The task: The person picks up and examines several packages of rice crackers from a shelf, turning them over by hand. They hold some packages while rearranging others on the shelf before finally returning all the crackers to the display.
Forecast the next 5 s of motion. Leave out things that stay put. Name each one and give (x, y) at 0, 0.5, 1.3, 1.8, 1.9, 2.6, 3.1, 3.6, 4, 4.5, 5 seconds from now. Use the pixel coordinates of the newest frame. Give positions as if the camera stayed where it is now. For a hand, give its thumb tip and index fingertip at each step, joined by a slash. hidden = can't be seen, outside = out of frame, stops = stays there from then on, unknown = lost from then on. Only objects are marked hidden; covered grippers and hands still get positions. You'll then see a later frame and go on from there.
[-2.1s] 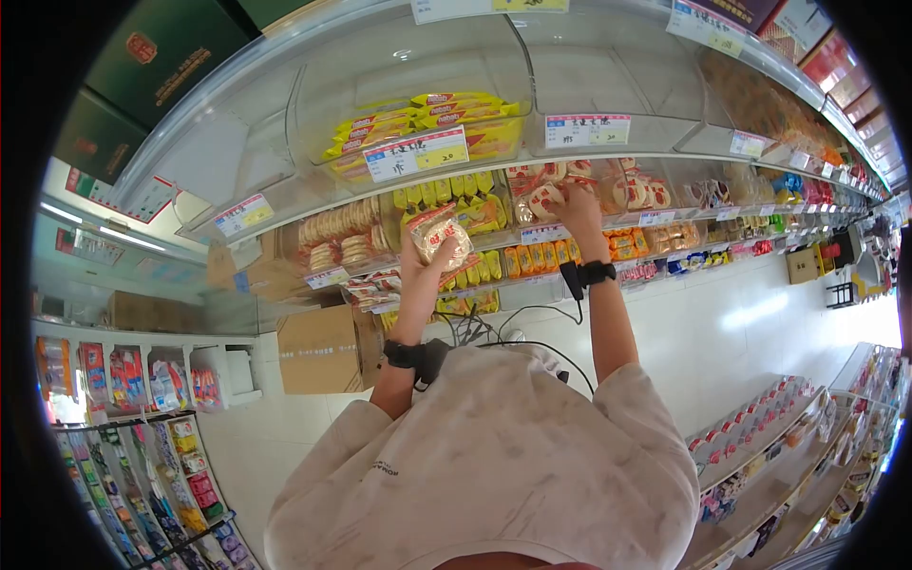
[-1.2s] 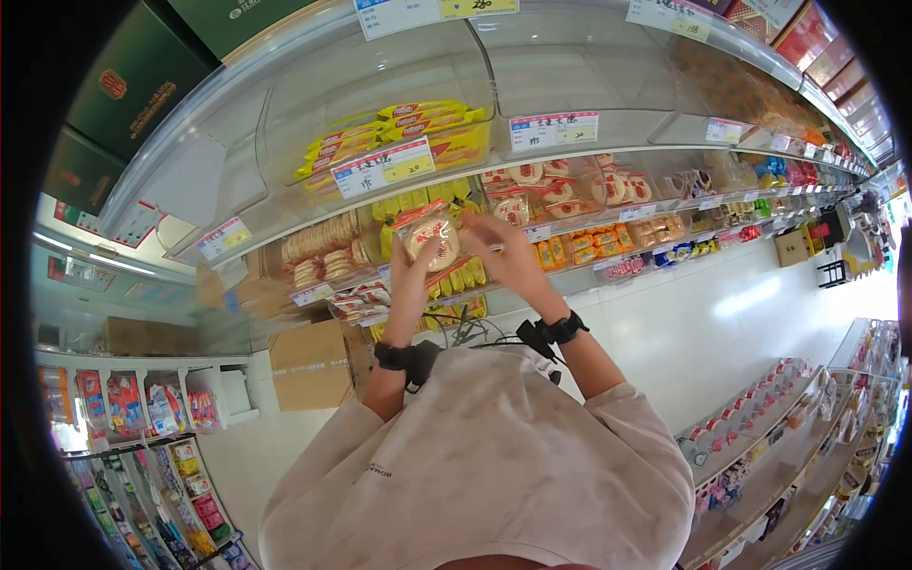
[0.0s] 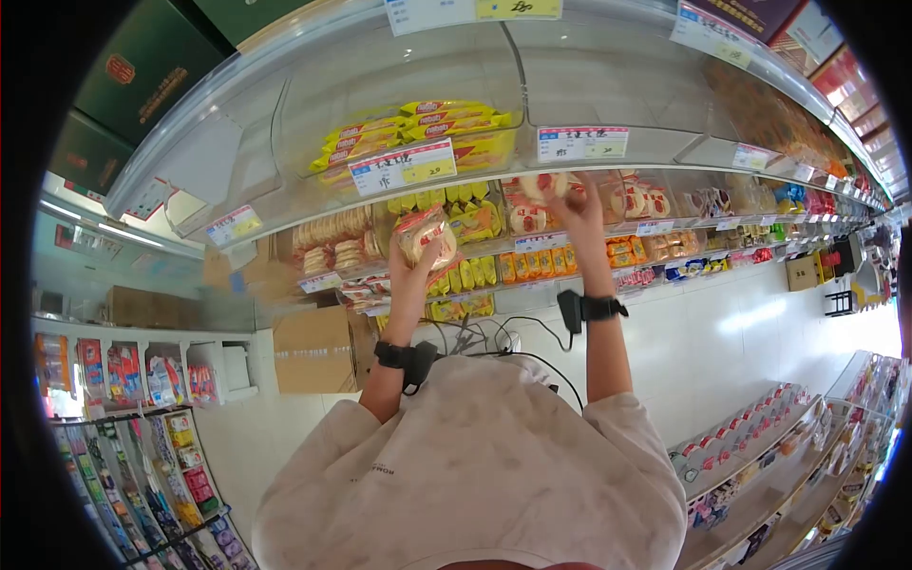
stack of red-trimmed rice cracker packs: (426, 241) (424, 240) (427, 254) (455, 262) (454, 260) (479, 259) (419, 260) (381, 260) (429, 251) (458, 243) (461, 264)
left hand: (437, 242)/(423, 222) (421, 245)/(412, 225) (423, 243)/(413, 228) (450, 243)/(441, 236) (451, 248)/(444, 241) (432, 243)/(462, 233) (408, 251)/(403, 242) (373, 255)/(367, 237) (416, 241)/(417, 221) (464, 258)/(450, 220) (469, 284)/(453, 218)
right hand: (547, 193)/(558, 173) (436, 262)/(447, 224) (476, 228)/(472, 216) (528, 212)/(535, 201) (530, 216)/(536, 204) (503, 257)/(500, 234) (527, 191)/(525, 189) (546, 188)/(552, 181) (458, 239)/(463, 216) (473, 262)/(480, 230) (475, 265)/(480, 230)

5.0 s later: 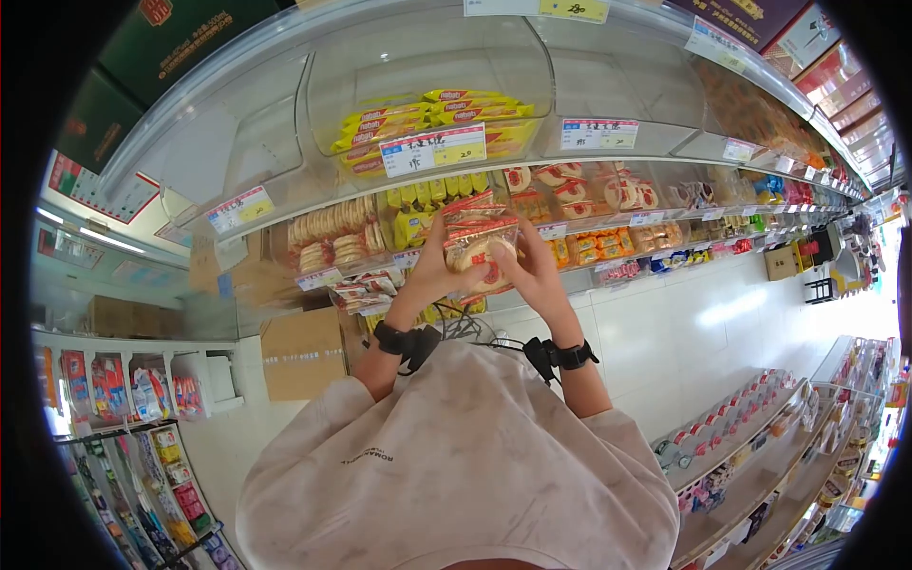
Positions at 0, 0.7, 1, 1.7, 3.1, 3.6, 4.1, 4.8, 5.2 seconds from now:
stack of red-trimmed rice cracker packs: (480, 249) (470, 251) (471, 249) (421, 256) (294, 227) (309, 198) (311, 178) (306, 179) (304, 167)
left hand: (489, 268)/(469, 206) (479, 280)/(471, 231) (479, 278)/(473, 235) (416, 271)/(405, 232) (274, 248)/(269, 236) (278, 211)/(269, 194) (286, 196)/(278, 190) (288, 200)/(278, 186) (295, 199)/(284, 185)
right hand: (496, 249)/(498, 217) (511, 237)/(490, 213) (513, 236)/(496, 210) (429, 272)/(439, 223) (282, 216)/(295, 200) (307, 200)/(319, 195) (336, 197)/(351, 184) (322, 198)/(337, 188) (323, 195)/(337, 185)

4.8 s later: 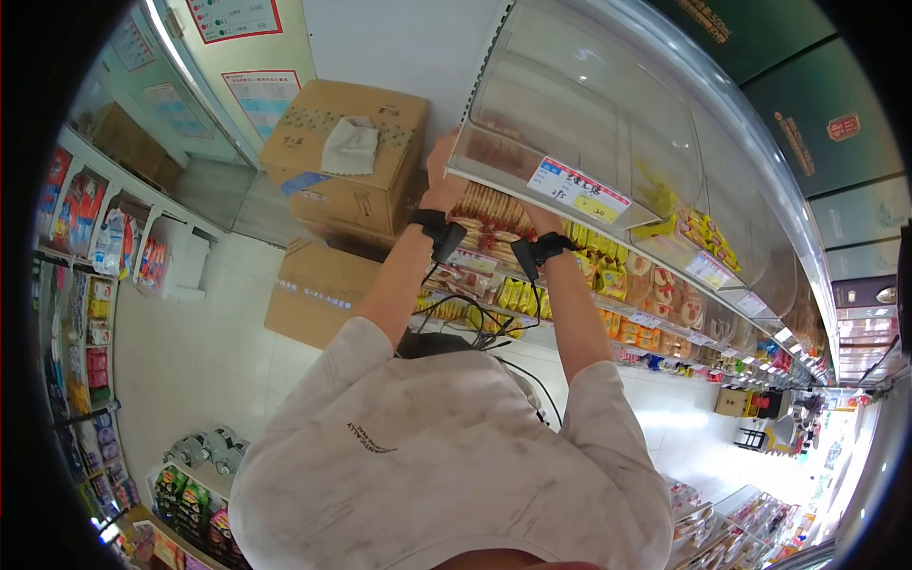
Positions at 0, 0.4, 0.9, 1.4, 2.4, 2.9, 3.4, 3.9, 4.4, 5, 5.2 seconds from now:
stack of red-trimmed rice cracker packs: hidden hidden hidden hidden (684, 313) (652, 314) (631, 302) (629, 303) (611, 295) (627, 308) (619, 303)
left hand: (473, 158)/(472, 138) (482, 164)/(479, 141) (486, 208)/(475, 168) (543, 241)/(538, 214) (662, 320)/(650, 314) (654, 298)/(651, 292) (635, 279)/(635, 279) (640, 311)/(639, 275) (625, 287)/(616, 273) (633, 301)/(622, 271) (627, 297)/(616, 272)
right hand: (514, 185)/(522, 182) (514, 182)/(521, 178) (514, 206)/(517, 203) (540, 226)/(538, 206) (674, 333)/(693, 308) (647, 267)/(649, 265) (671, 318)/(670, 302) (654, 285)/(665, 279) (673, 308)/(676, 302) (676, 298)/(676, 292) (651, 300)/(653, 293)

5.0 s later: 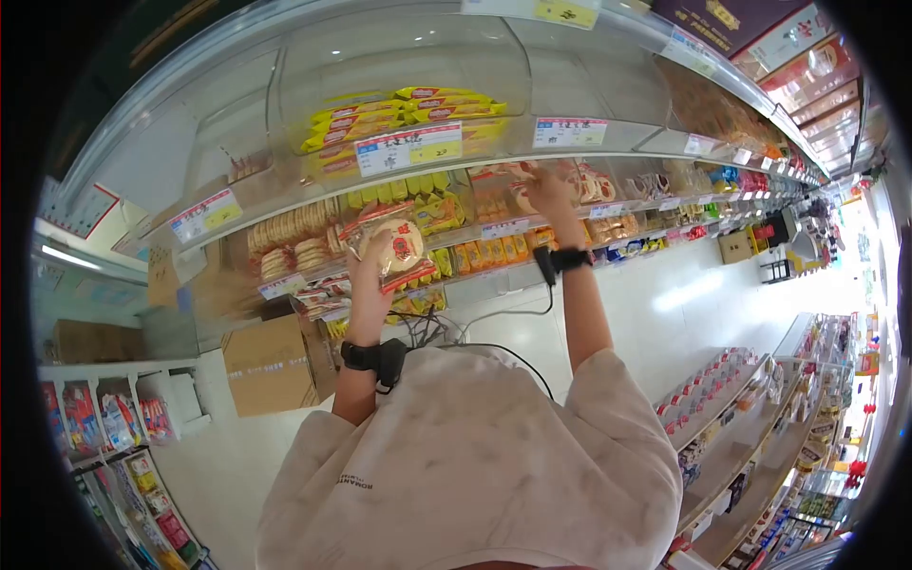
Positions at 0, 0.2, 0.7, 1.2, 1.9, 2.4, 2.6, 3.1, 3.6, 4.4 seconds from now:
stack of red-trimmed rice cracker packs: (393, 247) (388, 246) (379, 248) (382, 245) (403, 218) (404, 223) (399, 223) (397, 226) (476, 225) (502, 218)
left hand: (385, 238)/(376, 212) (380, 237)/(373, 217) (374, 237)/(368, 223) (379, 233)/(367, 213) (419, 226)/(401, 208) (414, 225)/(389, 210) (409, 225)/(392, 212) (409, 224)/(398, 214) (470, 229)/(457, 216) (521, 249)/(486, 202)
right hand: (527, 184)/(528, 178) (526, 200)/(528, 192) (482, 205)/(489, 189) (494, 198)/(499, 173) (429, 242)/(433, 208) (518, 166)/(516, 159) (500, 166)/(514, 161) (524, 191)/(519, 178) (505, 239)/(504, 209) (538, 220)/(511, 201)

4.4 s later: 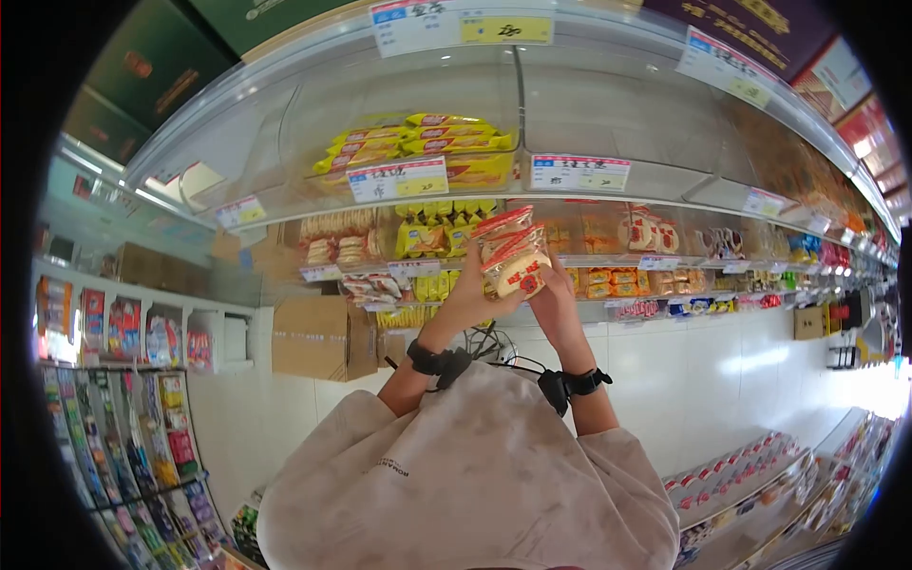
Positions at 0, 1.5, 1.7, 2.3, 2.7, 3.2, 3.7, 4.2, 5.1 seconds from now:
stack of red-trimmed rice cracker packs: (514, 256) (342, 229) (341, 226) (345, 182) (329, 163) stops
left hand: (524, 293)/(501, 236) (326, 192)/(340, 183) (353, 213)/(345, 195) (339, 199)/(338, 189) (327, 200)/(330, 192) (319, 192)/(325, 187) (318, 207)/(327, 201) (316, 214)/(323, 206) (321, 221)/(328, 217)
right hand: (546, 266)/(533, 238) (337, 239)/(370, 205) (338, 234)/(365, 202) (358, 212)/(369, 199) (337, 199)/(359, 171) (314, 173)/(350, 136) (324, 172)/(357, 147) (314, 174)/(332, 158) (327, 162)/(334, 146)

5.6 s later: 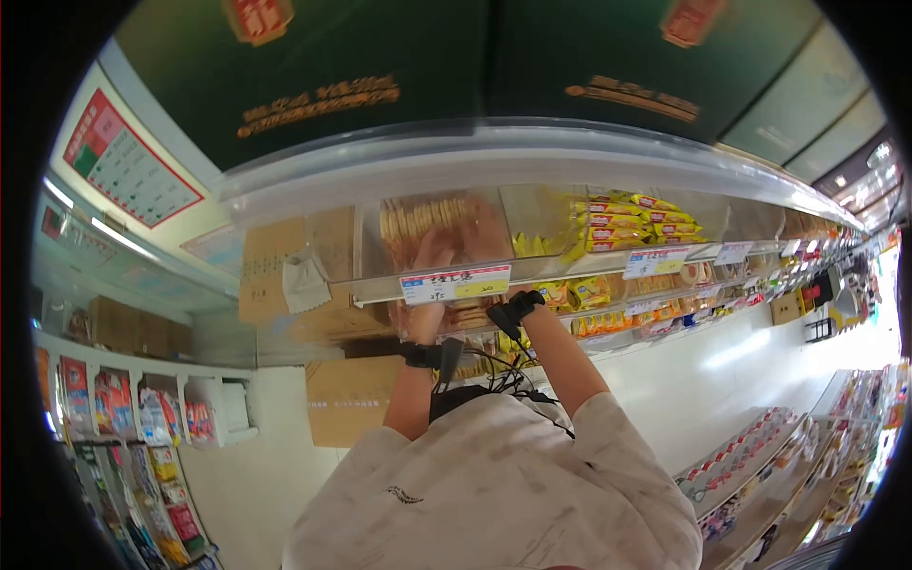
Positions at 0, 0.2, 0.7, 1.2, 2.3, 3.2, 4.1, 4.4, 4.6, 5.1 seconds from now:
small bunch of round rice cracker packs: hidden hidden hidden hidden (691, 263) (700, 301) (556, 296) (546, 246) (518, 226) (501, 213)
left hand: (442, 269)/(448, 271) (445, 276)/(450, 281) (451, 286)/(453, 292) (477, 289)/(477, 285) (651, 286)/(648, 286) (697, 305)/(685, 287) (540, 274)/(532, 266) (494, 254)/(485, 245) (496, 267)/(488, 262) (501, 270)/(494, 268)
right hand: (461, 218)/(466, 207) (465, 232)/(469, 226) (475, 283)/(475, 279) (475, 263)/(474, 259) (682, 272)/(699, 257) (701, 308)/(702, 286) (568, 297)/(559, 284) (537, 266)/(543, 249) (526, 263)/(534, 250) (502, 242)/(510, 229)

